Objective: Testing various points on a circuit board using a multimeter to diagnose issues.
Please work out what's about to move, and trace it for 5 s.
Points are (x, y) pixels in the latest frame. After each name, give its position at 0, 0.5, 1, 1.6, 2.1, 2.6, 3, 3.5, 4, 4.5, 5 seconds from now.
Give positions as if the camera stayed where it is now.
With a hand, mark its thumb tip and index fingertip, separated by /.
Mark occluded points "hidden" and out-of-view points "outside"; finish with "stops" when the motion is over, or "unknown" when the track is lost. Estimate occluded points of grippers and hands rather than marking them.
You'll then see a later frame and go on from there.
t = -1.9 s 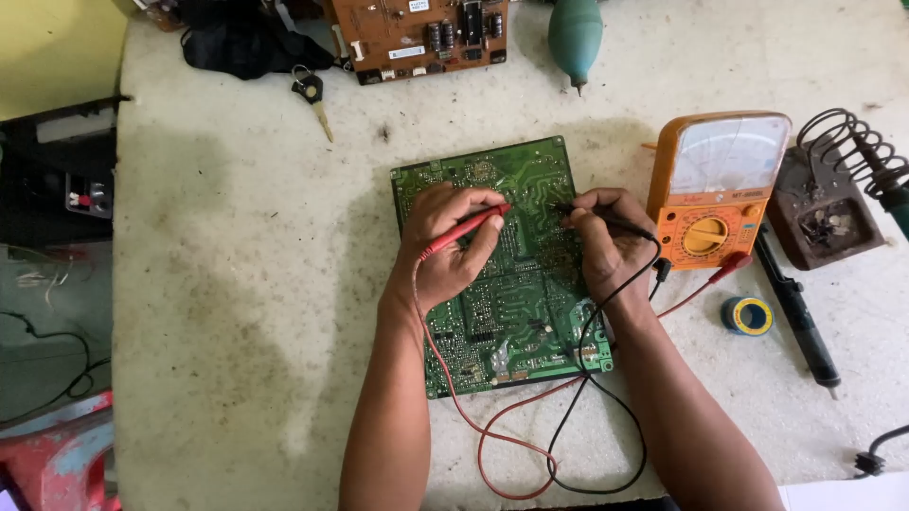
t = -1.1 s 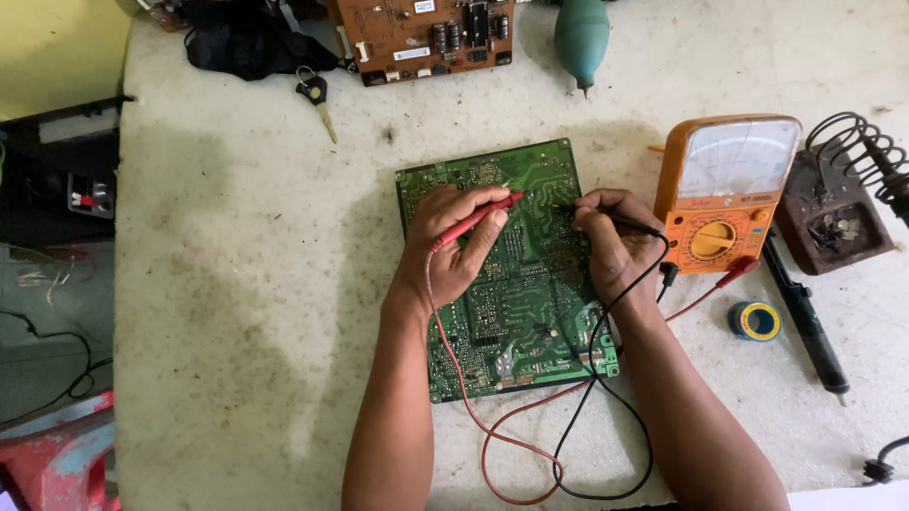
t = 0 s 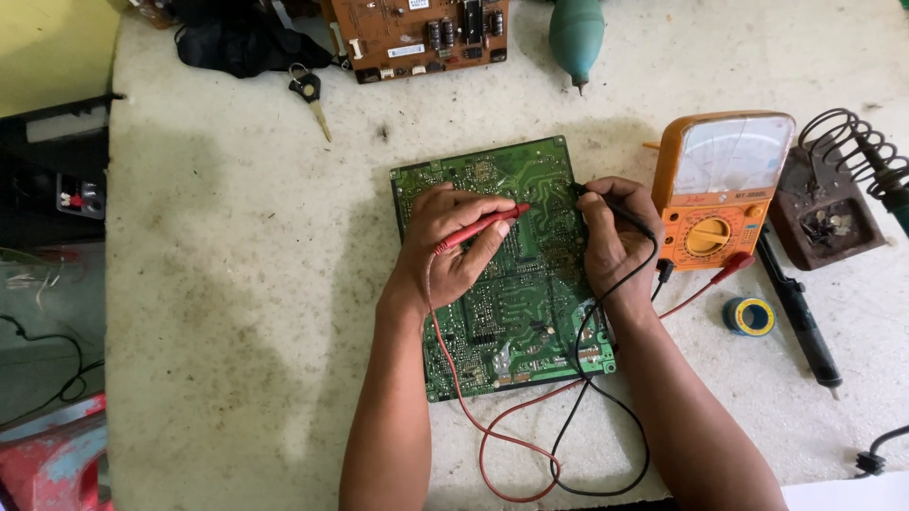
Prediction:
black multimeter probe: (614, 207) (612, 208) (612, 207) (612, 207) (612, 207) (612, 208) (613, 207) (613, 207) (612, 207) (612, 207) (624, 228)
right hand: (592, 192)/(591, 186) (591, 190)/(590, 184) (594, 189)/(593, 184) (593, 188)/(592, 183) (594, 190)/(593, 184) (591, 191)/(590, 186) (592, 189)/(591, 184) (591, 188)/(590, 183) (592, 190)/(591, 184) (591, 189)/(590, 183) (603, 214)/(605, 206)

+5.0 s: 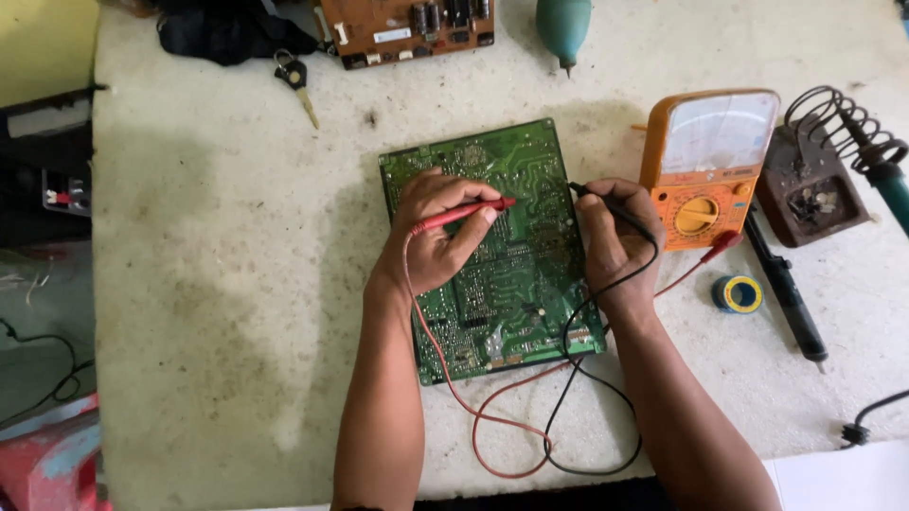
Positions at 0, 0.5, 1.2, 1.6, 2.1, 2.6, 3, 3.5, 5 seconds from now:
black multimeter probe: (612, 207) (638, 254) (635, 258) (634, 258) (634, 265) (632, 256) (627, 255) (634, 259) (635, 261)
right hand: (592, 194)/(594, 186) (614, 244)/(617, 235) (613, 248)/(615, 240) (611, 248)/(614, 239) (606, 252)/(606, 242) (607, 241)/(610, 236) (605, 240)/(608, 235) (609, 244)/(612, 237) (607, 250)/(607, 241)

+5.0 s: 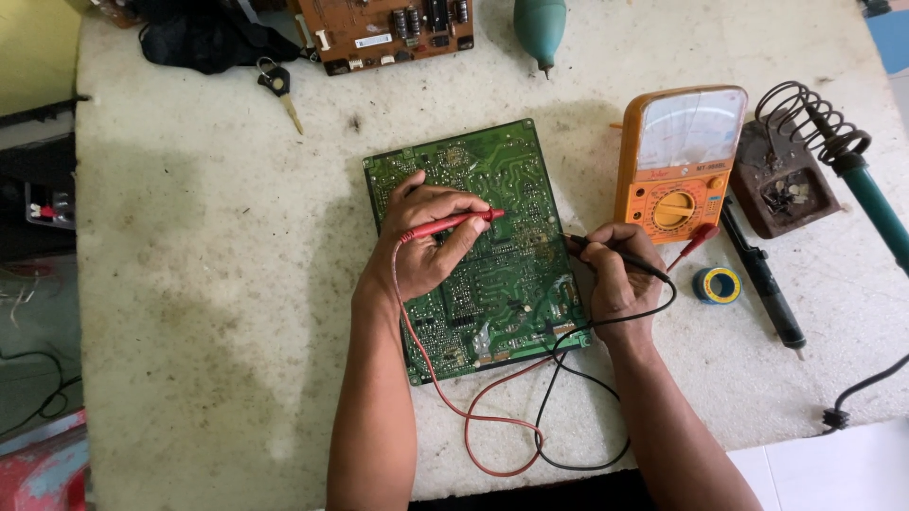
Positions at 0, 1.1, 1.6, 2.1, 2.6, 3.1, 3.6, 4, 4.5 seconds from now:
right hand: (590, 246)/(589, 238) (599, 251)/(594, 241) (595, 250)/(591, 241) (594, 247)/(589, 239) (596, 247)/(591, 240) (593, 246)/(588, 238) (592, 247)/(588, 240) (593, 248)/(590, 242) (586, 261)/(581, 254)

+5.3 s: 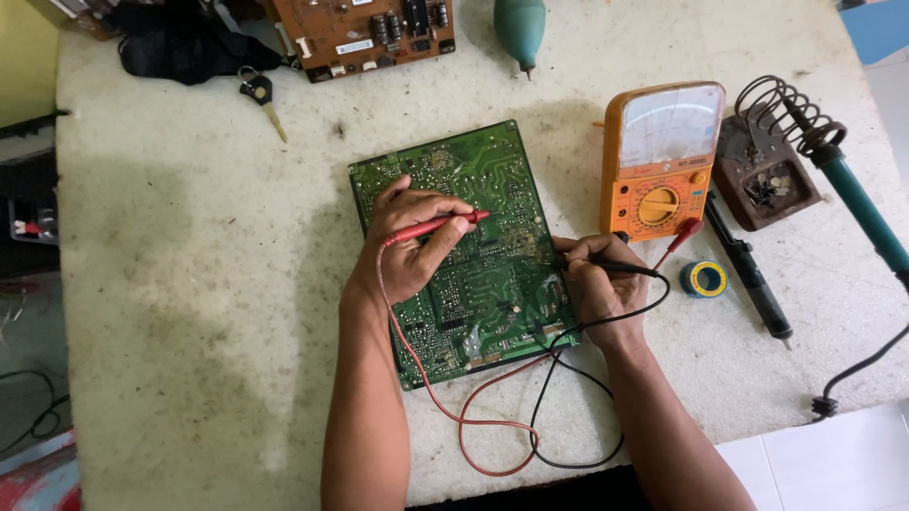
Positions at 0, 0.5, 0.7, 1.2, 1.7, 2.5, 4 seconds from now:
black multimeter probe: (606, 265) (605, 265) (605, 265) (597, 269) (597, 269) (590, 268) (587, 269)

